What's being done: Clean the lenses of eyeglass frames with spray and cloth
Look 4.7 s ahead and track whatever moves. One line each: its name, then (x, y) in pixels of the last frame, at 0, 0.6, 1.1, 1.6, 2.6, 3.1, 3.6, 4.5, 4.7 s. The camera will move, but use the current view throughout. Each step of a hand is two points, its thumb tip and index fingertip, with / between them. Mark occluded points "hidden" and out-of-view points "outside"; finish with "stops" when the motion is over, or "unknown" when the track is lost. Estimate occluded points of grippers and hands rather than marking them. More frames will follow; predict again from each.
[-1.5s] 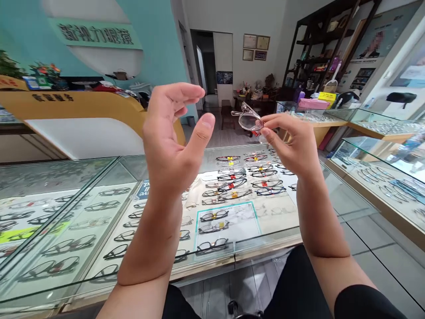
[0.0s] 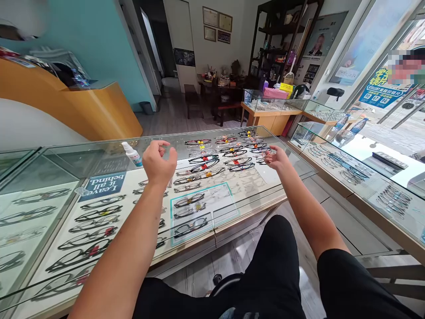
dark-rimmed eyeglasses: (259, 146) (259, 146) (257, 145) (240, 133) (191, 153) (186, 150) (188, 152) (194, 147) (197, 142)
left hand: (173, 150)/(168, 147) (172, 150)/(167, 148) (170, 150)/(167, 149) (167, 150)/(167, 148) (193, 153)/(191, 155) (186, 149)/(183, 153) (188, 150)/(185, 153) (160, 152)/(156, 141) (175, 154)/(175, 144)
right hand: (269, 146)/(272, 149) (264, 137)/(267, 137) (262, 137)/(265, 136) (245, 114)/(247, 118) (199, 137)/(201, 146) (196, 138)/(201, 153) (189, 149)/(192, 153) (196, 145)/(200, 148) (199, 140)/(203, 143)

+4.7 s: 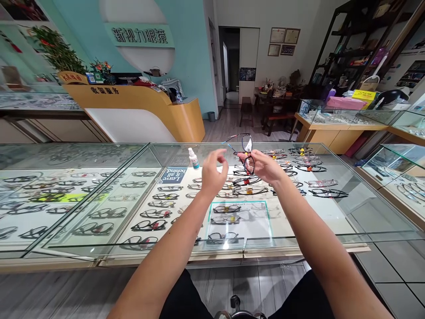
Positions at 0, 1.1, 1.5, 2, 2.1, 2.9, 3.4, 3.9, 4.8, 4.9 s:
dark-rimmed eyeglasses: (247, 154) (253, 150) (251, 151) (244, 156) (242, 157) (237, 160) (243, 155) stops
small white spray bottle: (193, 159) (193, 159) (196, 151) (209, 158) (209, 159) (224, 164) (231, 167) (193, 152) (189, 159) (189, 159)
left hand: (225, 163)/(228, 153) (198, 156)/(185, 151) (206, 152)/(201, 150) (197, 137)/(213, 163) (196, 137)/(213, 164) (229, 154)/(229, 168) (238, 162)/(230, 175) (199, 157)/(196, 152) (222, 180)/(214, 177) (221, 181)/(213, 177)
right hand: (250, 153)/(253, 156) (255, 150)/(255, 151) (253, 153)/(252, 154) (245, 158)/(249, 159) (244, 159)/(248, 160) (238, 164)/(242, 165) (244, 156)/(247, 158) stops

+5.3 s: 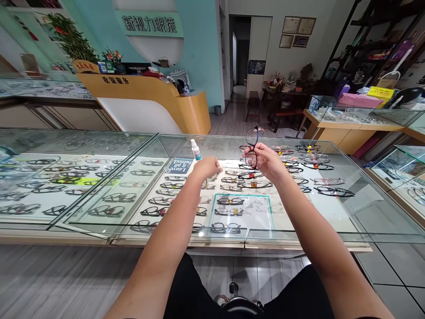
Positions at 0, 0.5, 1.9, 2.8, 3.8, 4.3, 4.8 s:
beige cleaning cloth: (215, 173) (221, 161) (230, 159) (238, 164) (251, 161) (251, 161) (253, 166)
left hand: (220, 172)/(218, 171) (223, 155)/(217, 158) (235, 143)/(227, 148) (254, 165)/(249, 162) (255, 164)/(254, 159) (257, 161)/(251, 162) (252, 157)/(250, 167)

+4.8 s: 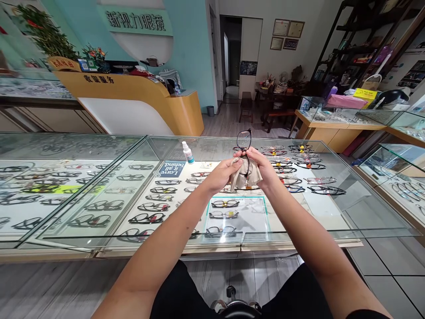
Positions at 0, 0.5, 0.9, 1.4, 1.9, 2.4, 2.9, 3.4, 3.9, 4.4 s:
left hand: (245, 160)/(244, 169) (252, 169)/(245, 167) (247, 162)/(247, 166) (249, 165)/(248, 169) (254, 166)/(247, 158) (242, 154)/(245, 163) (254, 168)/(249, 154) (239, 154)/(243, 159) (252, 167)/(247, 150) (237, 154)/(241, 157)

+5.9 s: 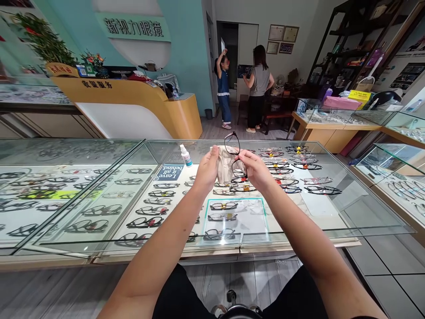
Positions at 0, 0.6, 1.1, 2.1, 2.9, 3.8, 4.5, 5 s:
dark-rimmed eyeglasses: (235, 155) (232, 161) (233, 161) (230, 162) (227, 165) (228, 165) (235, 163) (232, 165)
left hand: (221, 143)/(230, 152) (224, 147)/(225, 159) (234, 157)/(231, 154) (234, 160)/(229, 155) (228, 149)/(222, 163) (235, 154)/(226, 159) (236, 160)/(232, 153) (227, 150)/(228, 159)
right hand: (238, 154)/(238, 160) (232, 161)/(232, 165) (234, 159)/(234, 165) (232, 162)/(229, 168) (227, 170)/(224, 176) (230, 166)/(229, 173) (236, 161)/(235, 166) (231, 165)/(233, 171)

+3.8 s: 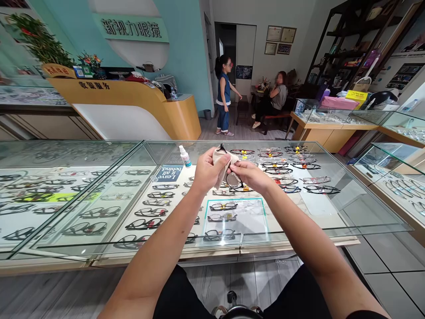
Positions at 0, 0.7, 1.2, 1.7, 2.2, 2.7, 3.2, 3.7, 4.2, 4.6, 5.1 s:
dark-rimmed eyeglasses: (228, 166) (235, 163) (231, 165) (230, 164) (237, 163) (227, 167) (241, 152) (246, 149) (240, 161) (236, 151) (245, 90)
beige cleaning cloth: (224, 165) (226, 159) (224, 168) (224, 165) (227, 162) (223, 167) (210, 163) (204, 186) (205, 184) (205, 182) (206, 176)
left hand: (234, 155)/(226, 160) (235, 160)/(231, 154) (226, 150)/(227, 159) (234, 156)/(225, 162) (232, 157)/(229, 158) (221, 147)/(220, 162) (208, 139)/(210, 152) (214, 171)/(207, 175) (238, 164)/(229, 140) (237, 160)/(220, 141) (242, 105)/(201, 70)
right hand: (230, 166)/(228, 173) (235, 161)/(235, 166) (231, 165)/(232, 171) (230, 165)/(229, 173) (238, 160)/(238, 168) (227, 167)/(226, 174) (243, 151)/(242, 157) (249, 146)/(247, 153) (241, 160)/(243, 166) (248, 150)/(245, 153) (264, 103)/(270, 73)

